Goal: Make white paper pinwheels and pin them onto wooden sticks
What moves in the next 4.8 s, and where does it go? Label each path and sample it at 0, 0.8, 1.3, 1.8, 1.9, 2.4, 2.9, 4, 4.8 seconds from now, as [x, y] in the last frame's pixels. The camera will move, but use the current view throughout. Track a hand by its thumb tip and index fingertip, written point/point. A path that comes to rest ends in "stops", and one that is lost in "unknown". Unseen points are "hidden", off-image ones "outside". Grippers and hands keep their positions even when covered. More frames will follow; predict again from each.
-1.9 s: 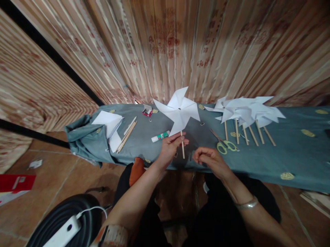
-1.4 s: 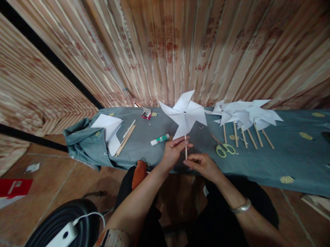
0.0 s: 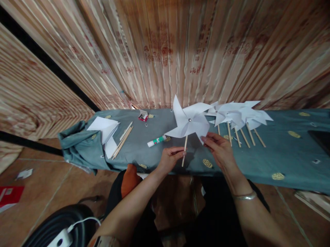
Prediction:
white paper pinwheel on a wooden stick: [189, 123] [190, 124] [193, 125] [192, 126] [195, 128] [193, 126] [191, 125] [187, 125] [181, 124]
left hand: [189, 152]/[187, 150] [189, 153]/[187, 150] [191, 155]/[189, 153] [190, 156]/[188, 153] [190, 158]/[189, 155] [190, 156]/[188, 153] [188, 155]/[187, 152] [185, 155]/[184, 152] [178, 155]/[177, 152]
right hand: [201, 138]/[203, 136] [197, 142]/[198, 151] [200, 140]/[201, 147] [223, 134]/[223, 134] [221, 132]/[223, 129] [208, 136]/[210, 137] [199, 140]/[201, 143] [221, 139]/[219, 140] [187, 173]/[186, 174]

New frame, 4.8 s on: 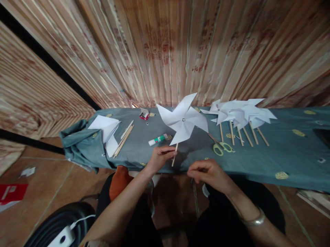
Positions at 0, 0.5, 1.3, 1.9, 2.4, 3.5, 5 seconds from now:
white paper pinwheel on a wooden stick: [183, 123] [197, 134] [195, 131] [197, 131] [197, 134] [197, 134] [193, 130]
left hand: [180, 154]/[179, 151] [186, 164]/[186, 161] [189, 162]/[188, 158] [191, 163]/[190, 158] [189, 165]/[188, 160] [188, 164]/[187, 161] [188, 162]/[187, 159]
right hand: [189, 172]/[188, 174] [217, 141]/[220, 136] [201, 152]/[202, 155] [190, 155]/[192, 156] [229, 138]/[228, 136] [214, 143]/[212, 142] [223, 143]/[220, 148]

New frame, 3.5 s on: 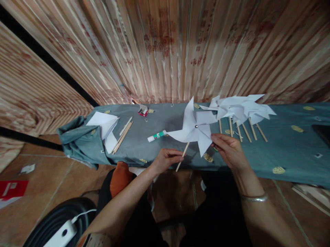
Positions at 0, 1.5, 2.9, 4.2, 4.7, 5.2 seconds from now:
white paper pinwheel on a wooden stick: [195, 129] [192, 126] [192, 126] [194, 130] [188, 125] [188, 125]
right hand: [212, 138]/[211, 138] [221, 138]/[218, 143] [194, 143]/[194, 145] [214, 135]/[216, 135] [202, 140]/[203, 142] [195, 143]/[196, 146]

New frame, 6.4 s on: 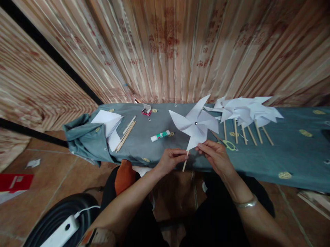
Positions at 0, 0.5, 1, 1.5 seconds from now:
white paper pinwheel on a wooden stick: [195, 126] [190, 130] [195, 138] [202, 141]
left hand: [191, 158]/[191, 155] [191, 160]/[189, 157] [195, 167]/[194, 165] [193, 170]/[193, 167]
right hand: [197, 145]/[198, 148] [196, 151]/[199, 158] [223, 137]/[223, 137] [219, 137]/[216, 138]

